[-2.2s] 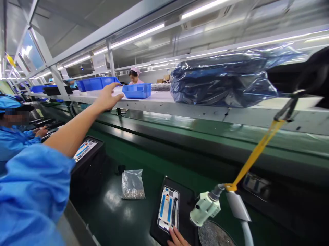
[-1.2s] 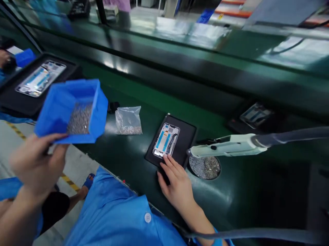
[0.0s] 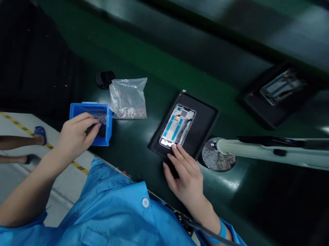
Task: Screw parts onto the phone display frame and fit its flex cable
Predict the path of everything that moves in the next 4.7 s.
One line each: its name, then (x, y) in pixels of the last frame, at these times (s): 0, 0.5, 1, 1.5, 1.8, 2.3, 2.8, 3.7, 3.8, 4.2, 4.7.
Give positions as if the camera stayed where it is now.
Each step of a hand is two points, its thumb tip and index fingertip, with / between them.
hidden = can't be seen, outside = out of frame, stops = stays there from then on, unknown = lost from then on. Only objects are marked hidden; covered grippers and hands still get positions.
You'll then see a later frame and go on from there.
tiny metal part: hidden (88, 132) (81, 138) (67, 142) (66, 143) (72, 135) (68, 134) (67, 120) (68, 120) (68, 120) (49, 115)
left hand: (100, 124)/(102, 126) (88, 134)/(89, 133) (82, 141)/(83, 137) (73, 144)/(73, 141) (69, 144)/(71, 141) (71, 135)/(73, 133) (64, 132)/(71, 133) (66, 118)/(72, 122) (68, 118)/(73, 121) (71, 118)/(77, 123) (51, 114)/(52, 118)

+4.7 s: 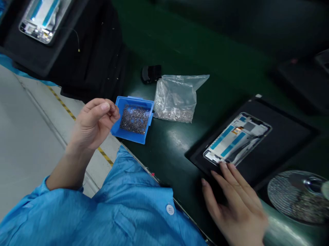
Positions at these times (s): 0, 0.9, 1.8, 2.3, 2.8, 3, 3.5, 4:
tiny metal part: (109, 104) (138, 118) hidden hidden hidden hidden hidden hidden
left hand: (112, 104)/(109, 108) (139, 120)/(141, 122) (130, 132)/(132, 134) (131, 135)/(135, 139) (132, 146)/(136, 148) (120, 128)/(122, 137) (127, 118)/(132, 120) (142, 141)/(146, 139)

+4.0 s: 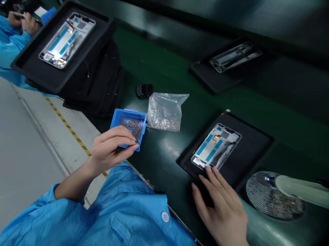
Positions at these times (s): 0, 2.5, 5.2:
black tray with phone display frame: (229, 61) (229, 61) (179, 35)
right hand: (193, 183)/(198, 176) (200, 180)/(193, 167) (199, 183)/(197, 174)

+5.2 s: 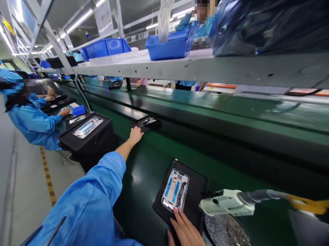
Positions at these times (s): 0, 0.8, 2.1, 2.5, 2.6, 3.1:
black tray with phone display frame: (179, 193) (179, 193) (185, 186) (182, 181) stops
black tray with phone display frame: (147, 124) (83, 124) hidden hidden hidden hidden
pale green electric screwdriver: (226, 204) (226, 204) (211, 193) (223, 206) (227, 210) (262, 228)
left hand: (145, 133)/(142, 130) (79, 139)/(71, 141) outside/(185, 226) (164, 223)/(180, 221) (164, 222)/(180, 217) (170, 232)/(182, 212)
right hand: (172, 229)/(170, 219) (169, 230)/(169, 218) (200, 193)/(212, 190) unknown

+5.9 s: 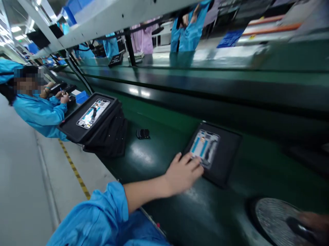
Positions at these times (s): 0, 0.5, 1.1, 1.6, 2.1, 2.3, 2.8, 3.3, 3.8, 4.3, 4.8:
black tray with phone display frame: (210, 150) (194, 105) (194, 105) (194, 105) (194, 105) hidden hidden hidden hidden hidden hidden
black tray with yellow-tabbed phone frame: outside outside (295, 141) (209, 179) (213, 174) stops
left hand: (197, 174)/(201, 169) (231, 142)/(241, 134) (254, 153)/(243, 146) (188, 211)/(183, 197) (214, 227)/(212, 209) (213, 227)/(211, 210) (214, 228)/(211, 214) (212, 228)/(216, 219) (210, 224)/(212, 216) (204, 216)/(214, 217) (202, 213)/(214, 216)

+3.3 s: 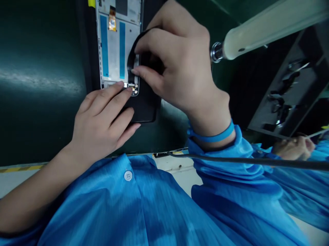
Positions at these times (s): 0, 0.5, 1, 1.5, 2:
left hand: (133, 125)/(135, 113) (131, 123)/(132, 114) (124, 121)/(134, 112) (120, 121)/(133, 112) (116, 121)/(133, 106)
right hand: (133, 65)/(133, 61) (143, 84)/(145, 89) (137, 82)/(142, 89) (134, 77)/(138, 89) (135, 85)/(142, 91)

